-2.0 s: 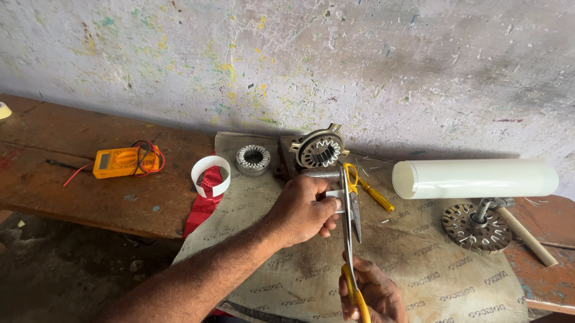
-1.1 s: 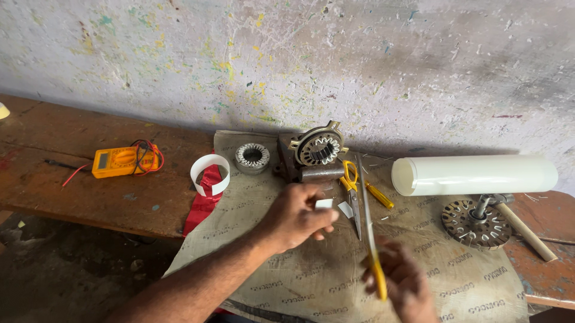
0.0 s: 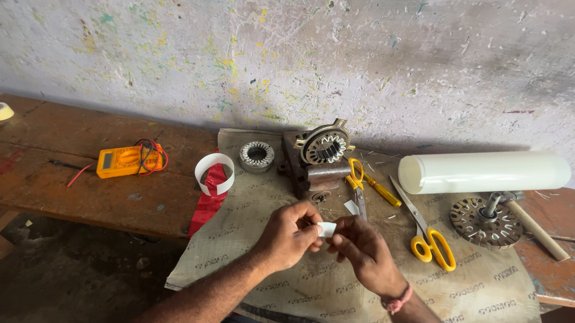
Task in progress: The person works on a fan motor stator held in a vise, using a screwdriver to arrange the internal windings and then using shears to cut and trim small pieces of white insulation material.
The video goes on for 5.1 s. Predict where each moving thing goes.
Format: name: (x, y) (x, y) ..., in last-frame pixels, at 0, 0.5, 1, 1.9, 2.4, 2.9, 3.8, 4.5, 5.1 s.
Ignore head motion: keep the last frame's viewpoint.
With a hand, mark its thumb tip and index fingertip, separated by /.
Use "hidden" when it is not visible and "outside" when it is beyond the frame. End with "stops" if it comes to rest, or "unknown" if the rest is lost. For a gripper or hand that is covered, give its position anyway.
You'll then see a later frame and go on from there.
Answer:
white insulation strip: (326, 230) (323, 238) (326, 211) (332, 167) hidden hidden (330, 162) stops
left hand: (320, 229)/(318, 227) (313, 236)/(313, 235) (309, 229)/(308, 229) (283, 197)/(277, 198) stops
right hand: (337, 241)/(333, 229) (328, 240)/(326, 239) (315, 241)/(316, 223) (329, 173)/(338, 167) (330, 166)/(332, 169) (330, 162)/(332, 166) (325, 166)/(333, 164) (327, 175)/(335, 169) (328, 167)/(331, 166)

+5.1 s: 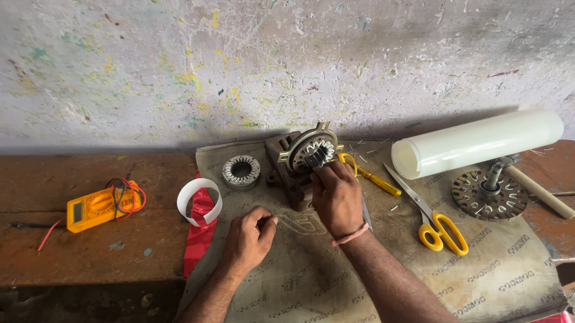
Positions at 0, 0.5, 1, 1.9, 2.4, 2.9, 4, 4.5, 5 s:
left hand: (274, 220)/(269, 223) (264, 152)/(282, 147) (301, 149)/(307, 153) (301, 154)/(308, 153) (304, 150)/(310, 154) (302, 149)/(309, 154) (305, 148)/(316, 145) stops
right hand: (316, 176)/(318, 175) (323, 201)/(324, 175) (322, 206)/(321, 171) (323, 202)/(316, 167) (320, 202)/(317, 169) (318, 199)/(316, 167) (317, 201)/(317, 167) (322, 197)/(325, 170) (313, 207)/(317, 167)

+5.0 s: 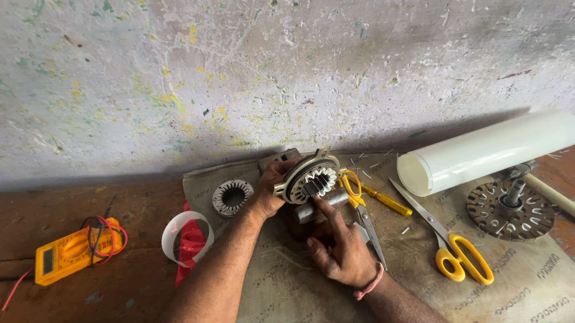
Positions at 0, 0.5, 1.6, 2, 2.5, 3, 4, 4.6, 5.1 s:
yellow screwdriver: (385, 199) (385, 199) (363, 220) (283, 244) (286, 261) (277, 233) (269, 236) (291, 240) (292, 256)
fan motor stator in metal bracket: (312, 179) (316, 176) (316, 177) (311, 178) (311, 181) (309, 178) (313, 182) (318, 186) (323, 177)
left hand: (305, 173)/(314, 168) (306, 169)/(302, 177) (294, 177)/(309, 148) (281, 174)/(305, 148) (282, 184)/(306, 154) (297, 174)/(311, 145) (305, 176)/(308, 138) (339, 156)/(319, 132) (360, 139)/(325, 159)
right hand: (317, 241)/(320, 196) (383, 202)/(391, 191) (376, 226)/(380, 205) (285, 256)/(280, 234) (261, 301)/(245, 278) (283, 243)/(278, 231) (248, 287)/(276, 222) (249, 262)/(263, 222) outside/(225, 263)

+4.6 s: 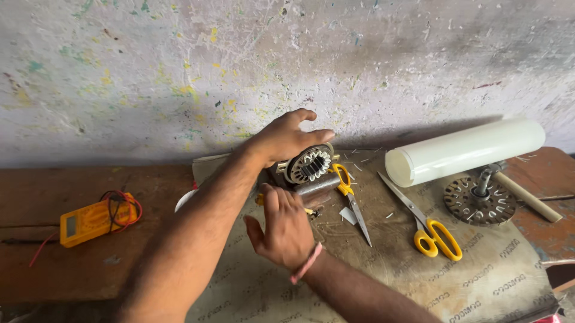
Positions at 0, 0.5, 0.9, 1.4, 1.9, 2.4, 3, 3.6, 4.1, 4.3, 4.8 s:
yellow screwdriver: (286, 205) (287, 225) (291, 219) (299, 282) (373, 189) (368, 190) (359, 190) (265, 235) (232, 259) (312, 249) (360, 182)
left hand: (328, 137)/(313, 120) (347, 126)/(317, 143) (343, 127)/(315, 122) (340, 128)/(311, 124) (338, 128)/(310, 125) (338, 129)/(311, 129) (338, 128)/(310, 134) (345, 130)/(322, 143) (333, 125)/(308, 111) (281, 140)/(275, 147) (327, 210)/(319, 220)
right hand: (251, 220)/(264, 188) (222, 273)/(228, 225) (254, 246)/(246, 231) (304, 287)/(295, 284) (400, 175)/(413, 169) (393, 178)/(405, 172) (379, 180)/(387, 179) (262, 276)/(256, 240) (257, 268)/(242, 254) (340, 264)/(343, 254) (370, 198)/(372, 192)

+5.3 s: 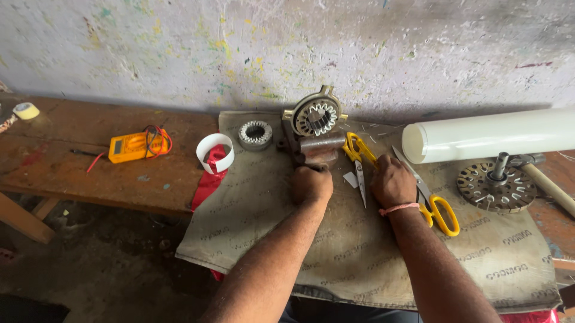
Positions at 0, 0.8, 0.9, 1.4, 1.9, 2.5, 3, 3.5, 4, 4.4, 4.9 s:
yellow screwdriver: (367, 153) (368, 154) (369, 153) (368, 154) (368, 154) (368, 154) (409, 136) (387, 157) (378, 158) (378, 152) (264, 194)
left hand: (324, 170)/(314, 177) (325, 165)/(319, 178) (326, 166)/(328, 180) (328, 168)/(326, 176) (325, 169)/(328, 180) (325, 167)/(328, 179) (300, 155)/(302, 163) (329, 90)/(310, 83) (334, 91)/(315, 88) (348, 90)/(331, 99) (345, 78)/(331, 86)
right hand: (377, 170)/(381, 165) (377, 170)/(382, 161) (376, 170)/(382, 163) (377, 171)/(382, 160) (377, 172)/(382, 162) (377, 171)/(382, 163) (403, 146)/(417, 131) (376, 156)/(385, 152) (368, 157)/(375, 154) (366, 152)/(366, 153) (256, 220)/(265, 188)

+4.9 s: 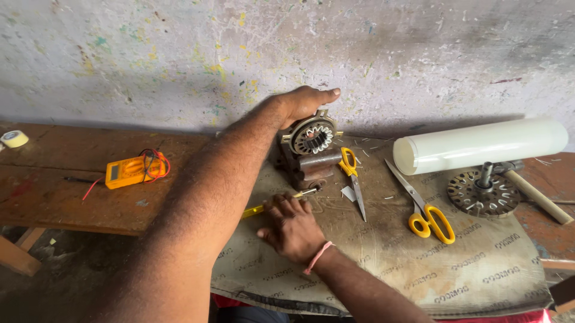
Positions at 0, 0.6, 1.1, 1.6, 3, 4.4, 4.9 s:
yellow screwdriver: (266, 206) (272, 205) (276, 197) stops
fan motor stator in metal bracket: (313, 136) (318, 125) (328, 125) (325, 124) (323, 132) stops
left hand: (340, 92)/(326, 100) (353, 90)/(325, 96) (325, 105)/(329, 95) (309, 107)/(321, 80) (343, 119)/(340, 110) (338, 99)/(322, 113) (345, 103)/(327, 117)
right hand: (259, 232)/(267, 200) (271, 227)/(276, 201) (273, 226)/(279, 206) (275, 223)/(281, 208) (279, 220)/(288, 216) stops

